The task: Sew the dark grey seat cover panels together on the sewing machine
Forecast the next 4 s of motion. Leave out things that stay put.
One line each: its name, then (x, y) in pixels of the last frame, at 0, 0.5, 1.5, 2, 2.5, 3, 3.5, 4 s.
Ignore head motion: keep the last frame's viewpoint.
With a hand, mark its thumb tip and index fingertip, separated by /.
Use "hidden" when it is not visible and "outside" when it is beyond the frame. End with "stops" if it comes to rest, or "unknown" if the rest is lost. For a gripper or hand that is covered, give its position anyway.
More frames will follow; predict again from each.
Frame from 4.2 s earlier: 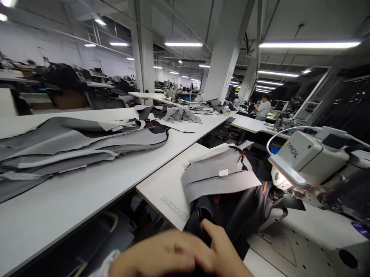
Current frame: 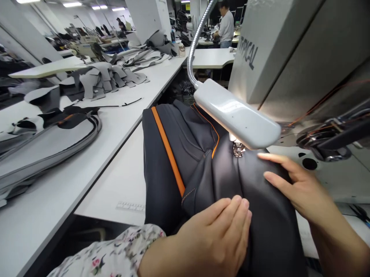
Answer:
dark grey seat cover with orange stripe: (217, 181) (218, 177) (214, 181) (211, 185) (209, 192) (200, 205) (209, 199) (212, 198)
left hand: (240, 242)/(250, 219) (232, 222)/(244, 202) (225, 176)/(240, 169) (225, 164)/(246, 166) (231, 195)/(244, 191) (211, 186)/(233, 180) (227, 188)/(229, 194) (229, 177)/(232, 184)

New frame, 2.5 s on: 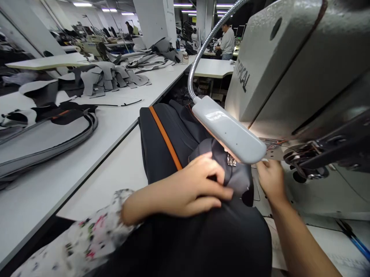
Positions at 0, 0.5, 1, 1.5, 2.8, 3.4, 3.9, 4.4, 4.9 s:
dark grey seat cover with orange stripe: (199, 200) (190, 213) (200, 206) (203, 206) (200, 188) (206, 183) (205, 185) (199, 186) (204, 186)
left hand: (221, 204)/(234, 200) (202, 193)/(224, 189) (217, 196)/(220, 202) (220, 186)/(223, 193) (218, 239)/(221, 239) (213, 219)/(212, 227) (217, 226)/(229, 217) (223, 231)/(231, 215) (228, 249)/(229, 233)

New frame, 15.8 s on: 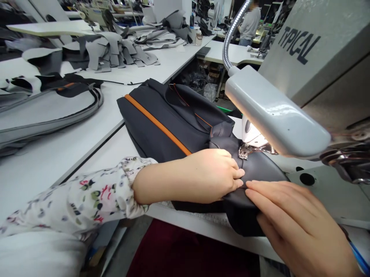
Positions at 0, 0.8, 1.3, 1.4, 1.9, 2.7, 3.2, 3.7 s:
dark grey seat cover with orange stripe: (197, 146) (194, 146) (194, 148) (195, 148) (191, 147) (187, 221) (186, 209) (185, 200)
left hand: (231, 190)/(235, 189) (233, 179)/(229, 176) (244, 174)/(237, 174) (246, 176)/(238, 175) (248, 172)/(242, 177) (257, 206)/(240, 181) (227, 173)/(237, 176) (233, 176)/(240, 174)
right hand: (264, 212)/(245, 196) (258, 187)/(247, 182) (262, 177)/(243, 171) (263, 176)/(242, 171) (272, 175)/(256, 166) (257, 242)/(245, 240) (260, 186)/(246, 170) (268, 186)/(247, 167)

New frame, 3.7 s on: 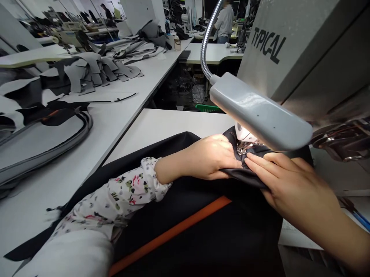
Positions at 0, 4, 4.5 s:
dark grey seat cover with orange stripe: (194, 208) (198, 198) (195, 198)
left hand: (236, 174)/(242, 170) (256, 189)/(252, 172) (252, 189)/(251, 171)

